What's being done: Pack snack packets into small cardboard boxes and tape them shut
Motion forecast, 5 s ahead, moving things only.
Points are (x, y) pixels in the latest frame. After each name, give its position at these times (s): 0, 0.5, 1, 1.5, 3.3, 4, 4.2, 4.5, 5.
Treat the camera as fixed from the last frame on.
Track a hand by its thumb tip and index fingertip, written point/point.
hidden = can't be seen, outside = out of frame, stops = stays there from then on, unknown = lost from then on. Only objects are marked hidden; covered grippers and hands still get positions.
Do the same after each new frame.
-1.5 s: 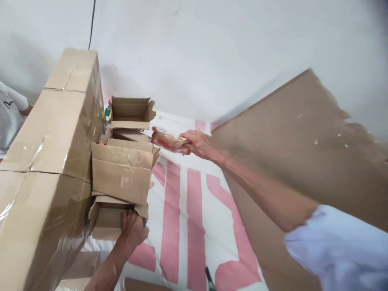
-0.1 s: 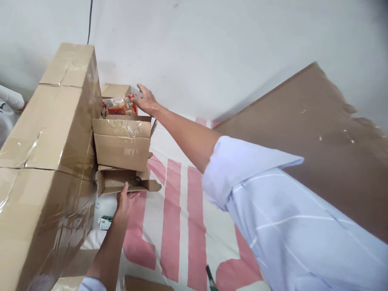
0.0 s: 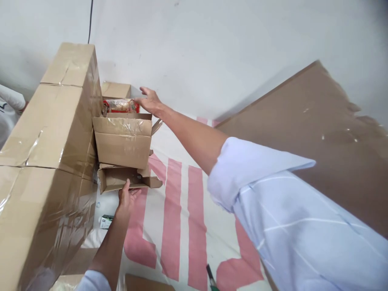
small taped cardboard box: (149, 284) (149, 284) (149, 284) (149, 284) (139, 264) (150, 262) (152, 262) (155, 266) (157, 271)
green utility knife: (212, 281) (212, 281) (212, 281) (212, 281) (212, 281) (213, 270) (216, 273) outside outside
left hand: (130, 178)/(130, 182) (130, 174)/(131, 175) (130, 176)/(131, 181) (141, 211)/(129, 205) (140, 257)/(133, 246) outside outside outside outside
right hand: (133, 100)/(137, 88) (182, 145)/(182, 137) (209, 214)/(206, 206) (220, 240)/(217, 227) outside outside outside outside outside

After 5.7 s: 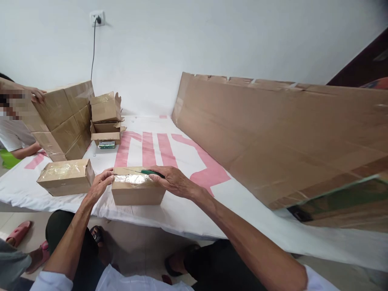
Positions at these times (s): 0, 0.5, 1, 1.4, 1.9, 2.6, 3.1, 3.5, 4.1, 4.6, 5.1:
green utility knife: (150, 173) (138, 172) (131, 169) (134, 167) (173, 164) (185, 179) (199, 183) stops
left hand: (116, 177)/(115, 179) (116, 179)/(117, 178) (117, 178)/(117, 176) (117, 178)/(117, 176) (116, 178)/(115, 172) (113, 173)/(117, 169) (114, 178)/(117, 167) (115, 185)/(116, 164) (118, 192)/(116, 160) (117, 191)/(118, 161) (121, 194)/(127, 175)
right hand: (151, 175)/(146, 174) (143, 173)/(143, 176) (135, 170)/(137, 169) (139, 166)/(143, 168) (170, 164)/(177, 166) (182, 178)/(182, 178) (154, 174)/(151, 169) (159, 185)/(154, 179) (155, 189)/(151, 186) (151, 179)/(151, 172) (165, 171)/(159, 163)

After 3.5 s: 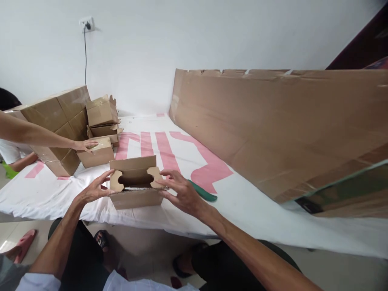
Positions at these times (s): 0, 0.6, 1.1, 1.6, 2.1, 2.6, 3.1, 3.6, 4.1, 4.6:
white Super Meal snack packet: hidden (138, 187) (138, 187) (138, 187) (138, 187) (138, 187) (138, 187) (135, 190) (136, 190) (143, 179)
left hand: (114, 192)/(116, 170) (118, 199)/(115, 165) (117, 198)/(117, 167) (121, 201)/(126, 180) (118, 198)/(109, 182) (121, 198)/(115, 177) (128, 207)/(112, 175) (127, 205)/(112, 175) (127, 205)/(119, 176) (126, 196)/(121, 176)
right hand: (160, 190)/(154, 184) (156, 194)/(151, 191) (151, 184)/(151, 177) (165, 175)/(159, 167) (174, 180)/(165, 175) (164, 184)/(158, 179) (166, 187)/(159, 184) (149, 196)/(156, 200) (150, 195)/(157, 194) (145, 178)/(157, 181)

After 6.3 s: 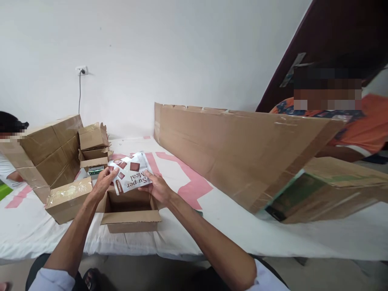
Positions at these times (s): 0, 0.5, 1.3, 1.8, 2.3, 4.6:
small taped cardboard box: (131, 211) (131, 211) (131, 211) (131, 211) (131, 211) (131, 186)
white Super Meal snack packet: (131, 173) (129, 174) (122, 158) (121, 143) (125, 152) (89, 170)
left hand: (121, 169)/(120, 172) (125, 174)/(122, 173) (115, 166)/(110, 160) (112, 152)/(108, 145) (116, 159)/(112, 153) (124, 203)/(121, 203)
right hand: (141, 171)/(139, 174) (126, 152)/(133, 158) (133, 153)/(131, 155) (134, 139)/(131, 135) (134, 149)/(133, 146) (109, 154)/(111, 153)

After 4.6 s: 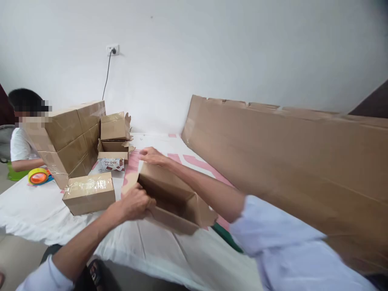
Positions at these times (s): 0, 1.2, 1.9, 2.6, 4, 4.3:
small taped cardboard box: (170, 200) (134, 167) (107, 162) (110, 157) (106, 165) (106, 165)
small taped cardboard box: (89, 193) (87, 194) (88, 205) (88, 205) (123, 213) (145, 215)
left hand: (149, 213)/(146, 213) (112, 174)/(112, 174) (103, 171)/(107, 170) (104, 163)/(108, 159) (104, 204)/(102, 197) (118, 210)/(118, 199)
right hand: (136, 149)/(137, 148) (96, 220)/(107, 183) (119, 189)/(125, 174) (118, 186)/(120, 175) (223, 238)/(222, 233) (223, 238)/(225, 235)

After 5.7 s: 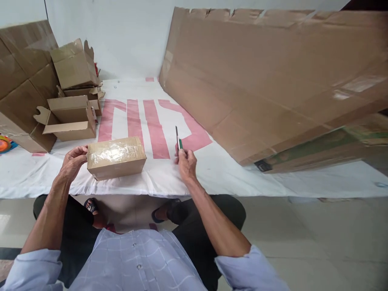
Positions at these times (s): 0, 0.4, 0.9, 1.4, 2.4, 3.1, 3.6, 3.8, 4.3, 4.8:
green utility knife: (179, 143) (145, 145) (142, 147) (121, 149) (108, 146) (101, 143) (116, 142) (149, 141) (173, 132) (175, 151)
left hand: (91, 158)/(87, 153) (92, 159)/(86, 156) (89, 159)/(88, 158) (89, 163)/(90, 157) (91, 164)/(90, 157) (91, 162)/(90, 155) (88, 162)/(89, 155) (91, 162)/(91, 154) (96, 167)/(97, 147) (98, 175)/(94, 142)
right hand: (179, 149)/(177, 152) (145, 149)/(144, 150) (141, 151)/(143, 149) (127, 150)/(127, 151) (114, 146)/(112, 150) (109, 142)/(112, 145) (127, 139)/(132, 143) (151, 139)/(155, 142) (179, 136)/(173, 134) (173, 153)/(172, 146)

